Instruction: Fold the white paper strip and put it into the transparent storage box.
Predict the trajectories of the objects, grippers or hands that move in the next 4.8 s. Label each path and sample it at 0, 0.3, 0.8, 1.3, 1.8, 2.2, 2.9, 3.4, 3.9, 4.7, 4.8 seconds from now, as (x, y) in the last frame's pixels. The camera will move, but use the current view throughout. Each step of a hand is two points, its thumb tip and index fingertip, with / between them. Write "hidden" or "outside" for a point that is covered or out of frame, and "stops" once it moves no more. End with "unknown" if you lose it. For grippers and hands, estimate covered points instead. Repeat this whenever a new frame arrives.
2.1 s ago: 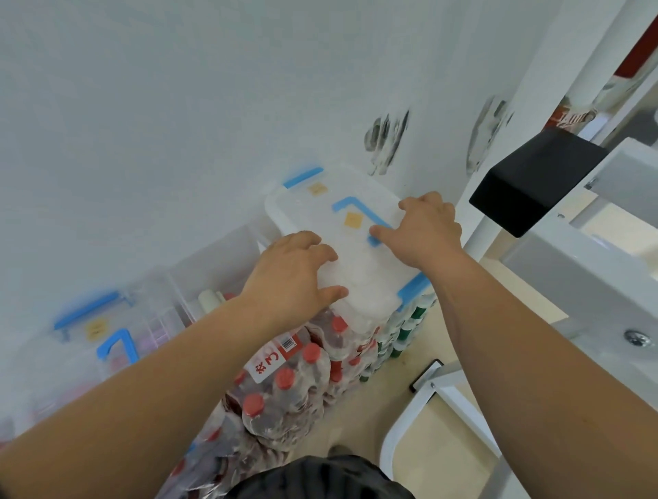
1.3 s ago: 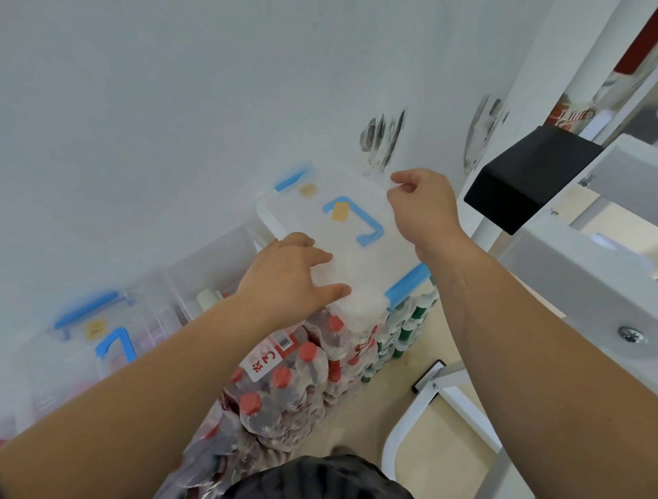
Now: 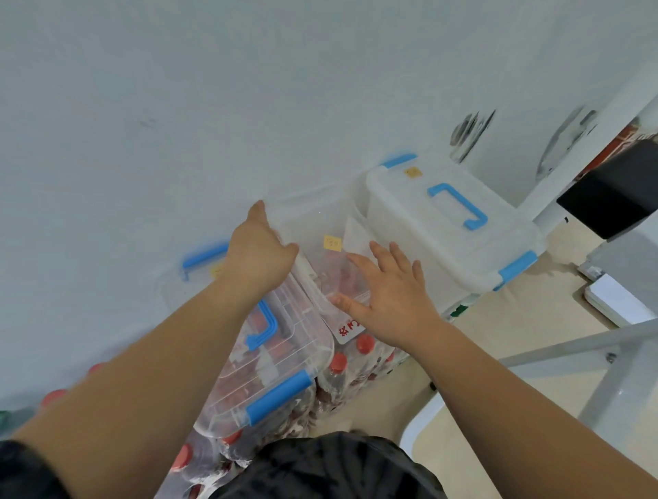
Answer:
clear plastic lid with yellow sticker: (330, 243) (334, 244) (336, 247) (341, 250) (339, 250) (341, 250) (344, 251) (343, 251) (342, 253) (333, 248) (334, 247)
left hand: (296, 242)/(270, 207) (320, 264)/(288, 240) (339, 288)/(306, 276) (354, 322)/(321, 280) (343, 316)/(341, 294) (337, 303)/(335, 296) (337, 303)/(330, 310) (332, 310)/(337, 310) (342, 309)/(351, 294) (344, 299)/(314, 230) (344, 300)/(314, 227)
right hand: (333, 292)/(349, 251) (349, 284)/(373, 250) (361, 279)/(383, 252) (373, 279)/(387, 255) (365, 277)/(391, 246) (349, 307)/(396, 246) (355, 301)/(412, 246) (392, 279)/(390, 261) (385, 273)/(401, 253) (326, 263)/(338, 226) (325, 264)/(340, 226)

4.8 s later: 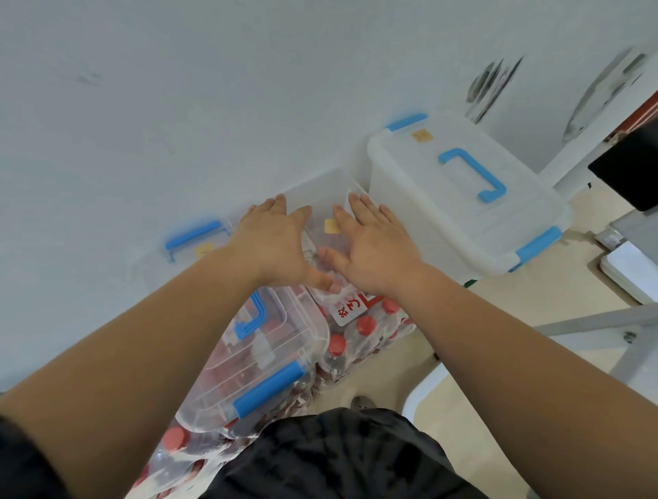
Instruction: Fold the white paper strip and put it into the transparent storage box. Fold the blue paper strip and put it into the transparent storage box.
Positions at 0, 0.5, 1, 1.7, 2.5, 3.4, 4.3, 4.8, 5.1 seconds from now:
left hand: (341, 285)/(309, 202) (328, 263)/(287, 194) (75, 327)/(72, 307) outside outside outside outside outside outside
right hand: (321, 244)/(338, 200) (307, 234)/(315, 198) (101, 334)/(107, 283) outside outside outside outside outside outside

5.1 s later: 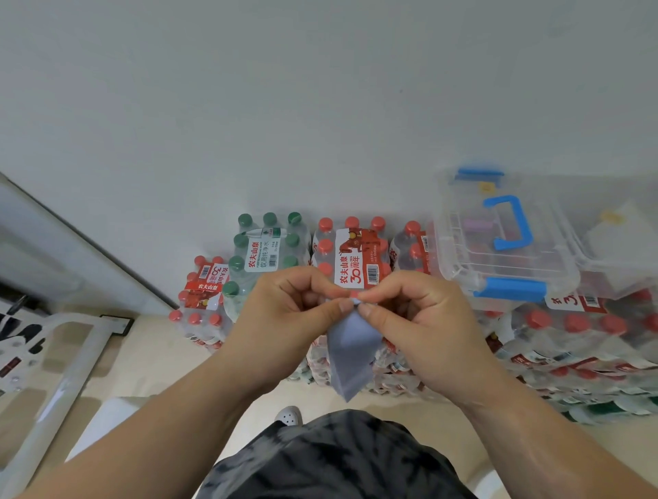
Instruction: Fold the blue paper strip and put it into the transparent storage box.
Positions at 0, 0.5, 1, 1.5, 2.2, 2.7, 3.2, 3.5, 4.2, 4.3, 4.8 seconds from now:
blue paper strip: (352, 343) (356, 342) (365, 334) (375, 328) (365, 335) (367, 330) (374, 332) (370, 325) (374, 315) (378, 314) (369, 307)
left hand: (350, 303)/(348, 302) (353, 313)/(355, 312) (357, 295)/(357, 293) (359, 291)/(363, 292) (359, 287)/(363, 286) (354, 299)/(363, 297) (367, 288)/(365, 286) (364, 288)/(364, 282) (357, 284)/(362, 270) (357, 282)/(364, 273) (354, 284)/(359, 274)
right hand: (363, 306)/(357, 298) (363, 309)/(362, 301) (369, 296)/(368, 290) (377, 291)/(376, 286) (380, 290)/(374, 291) (377, 297)/(374, 290) (379, 289)/(380, 273) (374, 287)/(375, 280) (376, 276)/(377, 269) stops

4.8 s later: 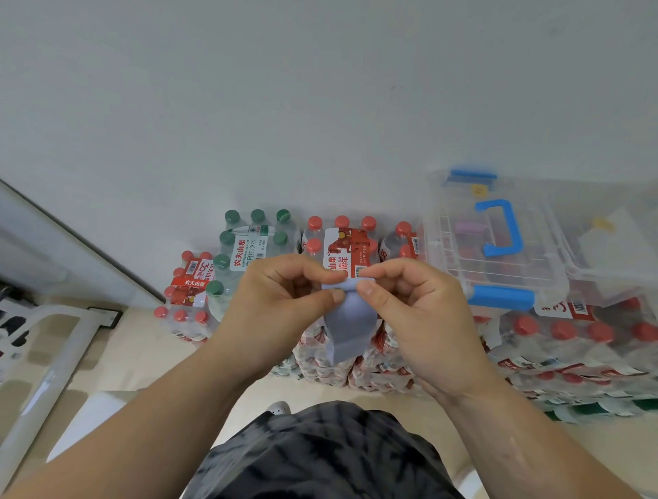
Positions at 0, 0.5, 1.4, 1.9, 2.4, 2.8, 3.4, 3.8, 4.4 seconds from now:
blue paper strip: (350, 319) (347, 326) (355, 313) (349, 309) (348, 300) (349, 300) (365, 321) (367, 333) (315, 296)
left hand: (336, 293)/(341, 283) (338, 284)/(341, 274) (338, 278)/(346, 267) (329, 263)/(334, 252) (333, 256)/(341, 255) (333, 251)/(338, 247) (343, 283)/(349, 278) (351, 291)/(357, 291) (298, 267)/(302, 252)
right hand: (359, 283)/(358, 274) (367, 279)/(371, 269) (363, 268)/(369, 266) (355, 282)/(360, 250) (354, 289)/(358, 247) (350, 283)/(363, 300) (360, 271)/(348, 282) (363, 283)/(367, 270) (323, 257)/(321, 248)

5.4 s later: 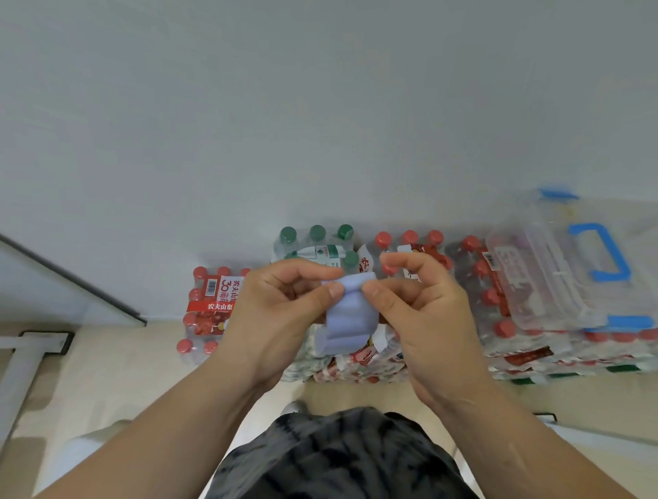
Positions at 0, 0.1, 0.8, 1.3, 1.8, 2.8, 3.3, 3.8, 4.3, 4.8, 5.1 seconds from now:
blue paper strip: (350, 313) (339, 313) (314, 300) (325, 300) (352, 288) (350, 285) (352, 283) (346, 280) (359, 282) (366, 290) (372, 288)
left hand: (343, 287)/(344, 276) (333, 287)/(337, 276) (309, 275)/(314, 262) (320, 267)/(323, 263) (338, 269)/(346, 254) (342, 263)/(348, 244) (340, 265)/(345, 246) (337, 261)/(339, 245) (344, 266)/(351, 254) (349, 282)/(357, 262) (356, 265)/(357, 254)
right hand: (370, 281)/(377, 265) (368, 276)/(366, 266) (338, 264)/(337, 253) (340, 269)/(338, 251) (364, 262)/(365, 246) (365, 257)/(367, 242) (368, 254)/(365, 239) (367, 253)/(363, 232) (368, 265)/(376, 253) (383, 266)/(376, 257) (381, 269)/(388, 249)

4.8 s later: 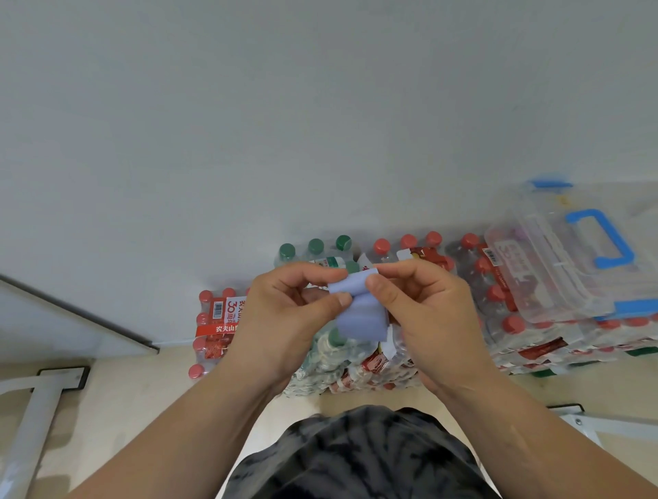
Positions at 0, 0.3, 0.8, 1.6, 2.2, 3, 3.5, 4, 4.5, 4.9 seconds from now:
blue paper strip: (361, 305) (367, 302) (372, 304) (361, 291) (367, 286) (430, 295) (652, 320) outside outside outside
left hand: (345, 297)/(349, 277) (349, 281)/(349, 269) (346, 283)/(349, 271) (346, 279)/(349, 267) (348, 275)/(347, 271) (425, 297)/(434, 275) outside outside outside outside
right hand: (374, 279)/(368, 270) (374, 281)/(378, 262) (378, 287)/(382, 253) (368, 285)/(372, 260) (379, 276)/(381, 255) (433, 275)/(443, 250) (652, 308)/outside outside outside outside

